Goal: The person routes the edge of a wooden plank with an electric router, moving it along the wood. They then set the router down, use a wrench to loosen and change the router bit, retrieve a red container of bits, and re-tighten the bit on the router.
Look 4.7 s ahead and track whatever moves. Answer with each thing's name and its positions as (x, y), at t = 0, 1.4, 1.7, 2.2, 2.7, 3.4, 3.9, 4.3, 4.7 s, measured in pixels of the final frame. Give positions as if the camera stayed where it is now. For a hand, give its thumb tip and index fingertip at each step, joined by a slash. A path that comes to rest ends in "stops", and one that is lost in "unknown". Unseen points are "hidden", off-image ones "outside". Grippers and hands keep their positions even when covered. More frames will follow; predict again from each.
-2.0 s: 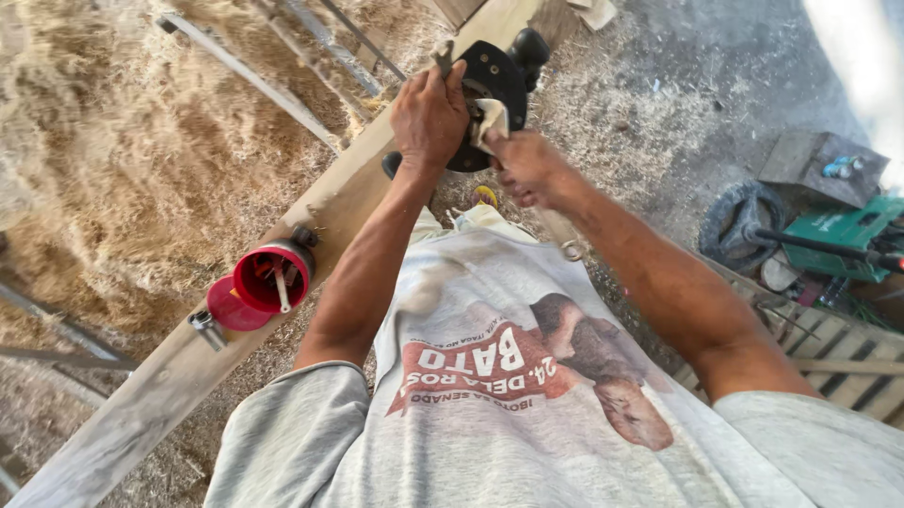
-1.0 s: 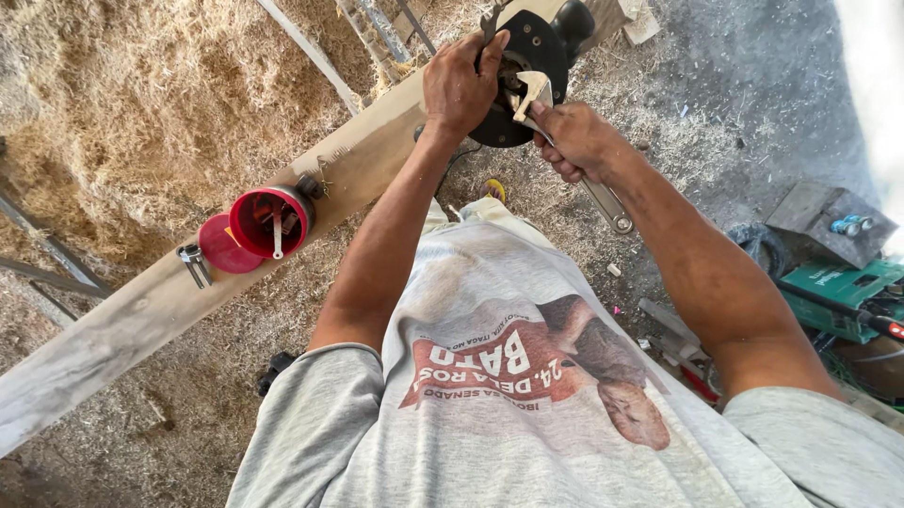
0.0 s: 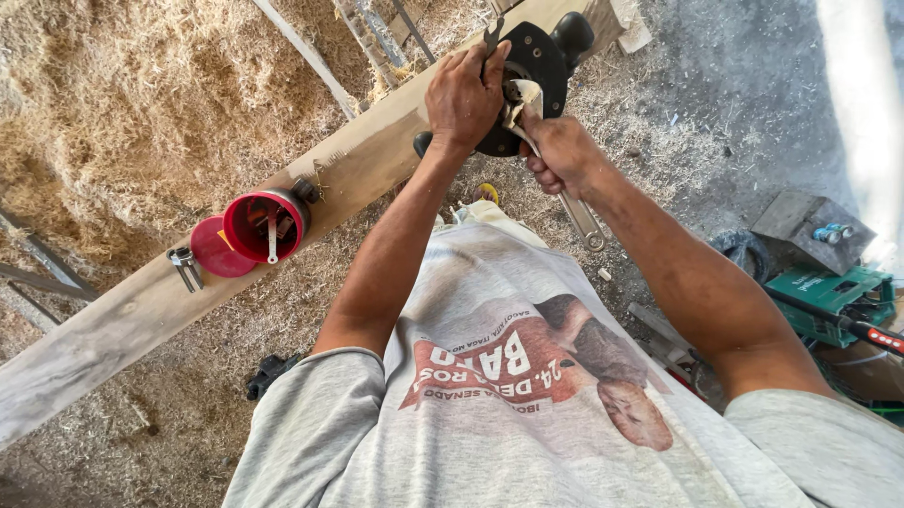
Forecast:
black electric router: (514, 87) (513, 103) (515, 108) (501, 100) stops
silver adjustable wrench: (557, 165) (541, 185) (576, 177) (535, 173) (409, 223) (411, 228) (389, 163) (352, 146) (345, 155)
small flat open-end spanner: (492, 38) (507, 51) (462, 71) (386, 104) (303, 230) hidden hidden hidden hidden
left hand: (503, 50)/(490, 54) (513, 60)/(498, 58) (520, 68)/(515, 51) (405, 108)/(419, 112) (316, 227)/(314, 226) (295, 199)/(280, 199) (232, 250)/(228, 247) (321, 221)/(301, 202) (339, 175)/(311, 153)
right hand: (528, 108)/(526, 154) (522, 143)/(519, 173) (549, 141)/(551, 170) (513, 169)/(518, 186) (387, 231)/(400, 230) (385, 224)/(394, 227) (383, 179)/(395, 168) (349, 169)/(349, 150) (339, 164)/(337, 152)

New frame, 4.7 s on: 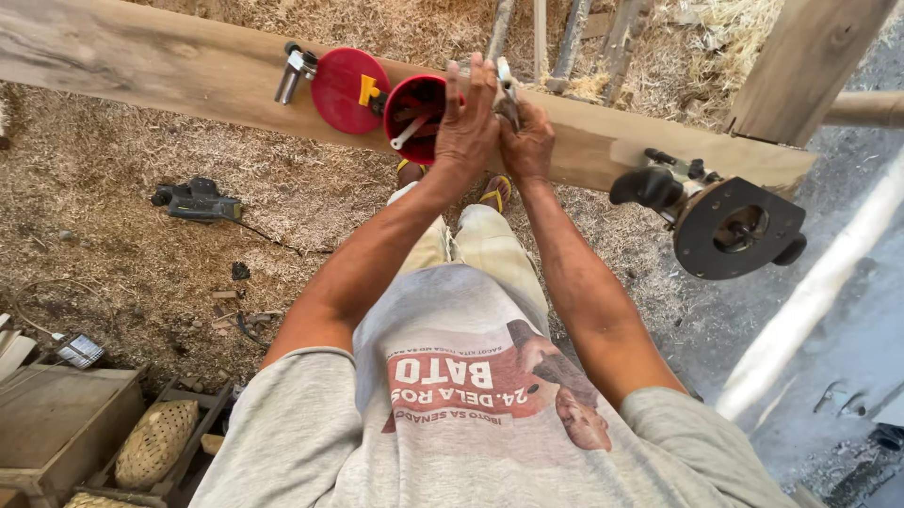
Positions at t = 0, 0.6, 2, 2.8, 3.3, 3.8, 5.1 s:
silver adjustable wrench: (511, 110) (501, 111) (517, 135) (485, 96) (506, 117) (493, 116) (493, 112)
router bit with long silver shank: (294, 73) (294, 73) (294, 73) (309, 56) (350, 77) (424, 101) (440, 115)
yellow router bit: (370, 93) (370, 85) hidden (434, 147) stops
dark stubby router bit: (451, 120) (421, 121) hidden hidden hidden hidden hidden
left hand: (486, 118)/(486, 78) (435, 138)/(405, 106) (443, 142)/(436, 86) (335, 69)/(280, 10) (396, 113)/(335, 18) (410, 124)/(410, 82) (430, 130)/(416, 119)
right hand: (500, 112)/(507, 100) (491, 118)/(498, 100) (524, 140)/(524, 133) (454, 114)/(472, 109) (477, 113)/(487, 116) stops

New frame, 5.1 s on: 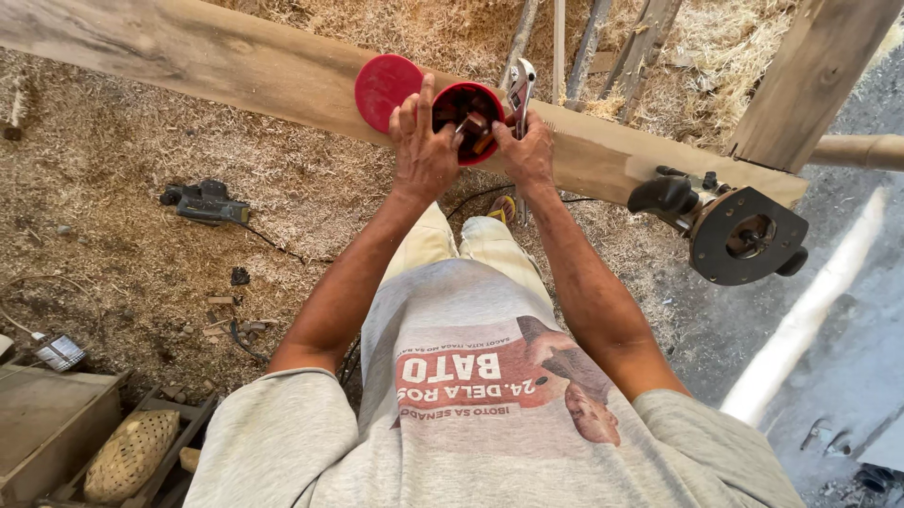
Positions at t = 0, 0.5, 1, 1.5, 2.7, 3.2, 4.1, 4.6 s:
silver adjustable wrench: (518, 124) (511, 127) (516, 131) (526, 139) (519, 154) (451, 250) (395, 502) (316, 476)
round red bit container: (468, 123) (468, 123) (468, 123) (468, 123) (474, 138) (437, 282) outside outside
round red lid: (388, 93) (388, 93) (388, 93) (396, 88) (457, 133) (415, 334) outside outside
left hand: (461, 137)/(448, 126) (462, 135)/(447, 138) (459, 116)/(441, 124) (415, 129)/(396, 38) (475, 160)/(431, 82) (466, 306)/(373, 268) outside outside
right hand: (498, 127)/(508, 125) (494, 135)/(500, 126) (496, 125)/(502, 130) (517, 141)/(518, 141) (512, 141)/(508, 147) (444, 216)/(405, 228) outside outside

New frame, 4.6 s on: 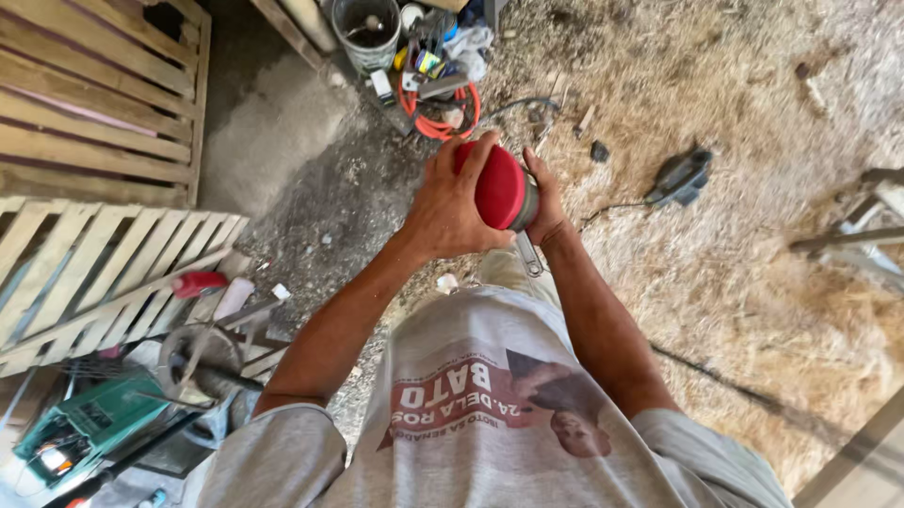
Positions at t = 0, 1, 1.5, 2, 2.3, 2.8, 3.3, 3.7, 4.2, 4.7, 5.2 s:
silver adjustable wrench: (527, 251) (492, 96) (405, 16) (407, 31) (401, 42) hidden hidden hidden hidden hidden hidden
round red bit container: (514, 193) (444, 90) (373, 36) stops
round red lid: (493, 185) (442, 86) (372, 35) stops
left hand: (506, 242)/(489, 130) (466, 105)/(423, 36) (390, 34)/outside (386, 43)/outside (382, 36)/outside (418, 61)/(416, 43) (515, 116)/(525, 106) (493, 374)/(507, 371) outside outside outside
right hand: (535, 155)/(496, 163) (469, 78)/(479, 96) (394, 10)/(403, 20) (404, 36)/(404, 23) (398, 43)/(395, 35) (413, 48)/(415, 48) (533, 123)/(532, 134) (519, 388)/(519, 386) outside outside outside

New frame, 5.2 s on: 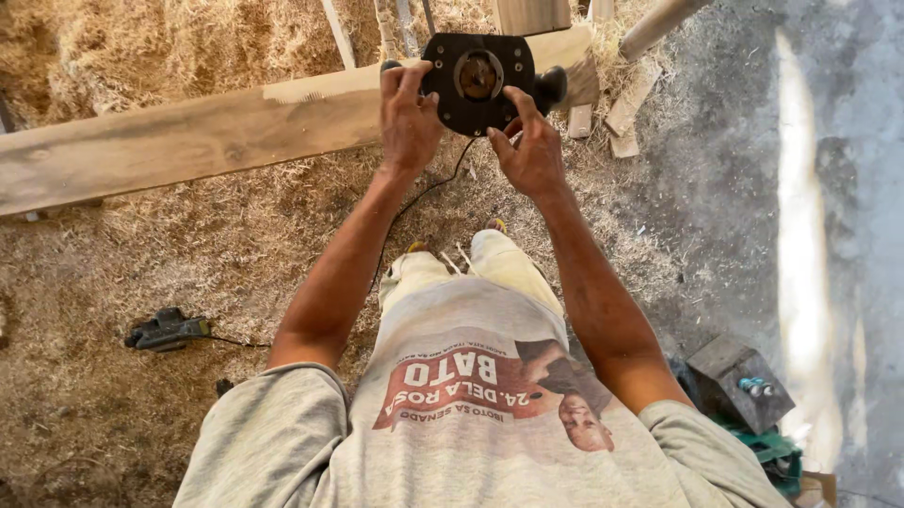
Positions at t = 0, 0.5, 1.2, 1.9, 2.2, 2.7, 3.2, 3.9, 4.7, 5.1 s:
black electric router: (477, 82) (479, 79) (486, 71) (476, 62) (480, 61) (488, 68) (465, 77) stops
left hand: (431, 91)/(430, 64) (441, 96)/(421, 44) (454, 97)/(430, 73) (438, 85)/(407, 65) (438, 100)/(409, 76) (427, 107)/(400, 81) (392, 170)/(367, 160) (344, 488)/(347, 478) outside outside
right hand: (492, 133)/(509, 93) (493, 117)/(505, 87) (478, 133)/(493, 129) (451, 126)/(462, 112) (450, 99)/(461, 93) (450, 106)/(464, 99) (404, 188)/(411, 186) (356, 480)/(353, 469) outside outside

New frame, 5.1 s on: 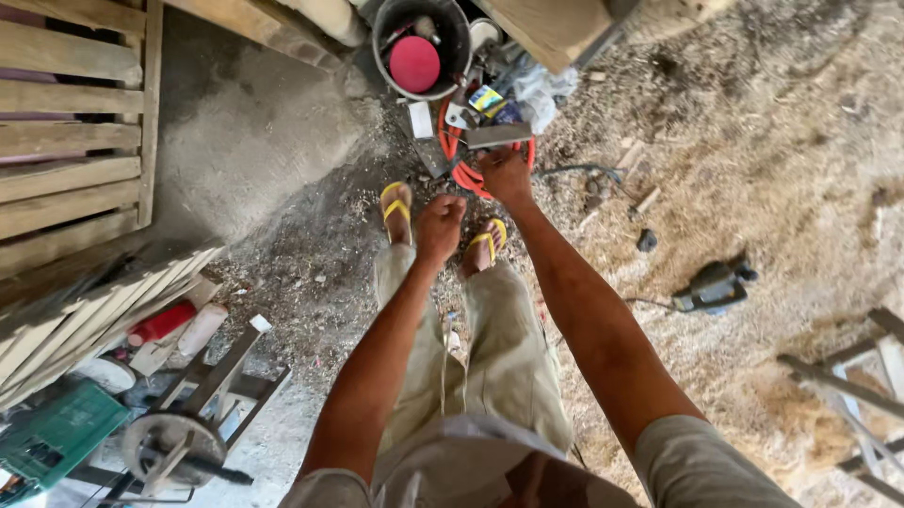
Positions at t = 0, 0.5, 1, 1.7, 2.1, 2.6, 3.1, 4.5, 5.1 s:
silver adjustable wrench: hidden hidden (507, 182) outside outside outside outside outside outside
left hand: (472, 182)/(467, 185) (435, 130)/(431, 135) (491, 136)/(498, 136) outside outside outside outside outside outside
right hand: (469, 138)/(481, 145) (442, 60)/(461, 68) (534, 231)/(514, 227) outside outside outside outside outside outside

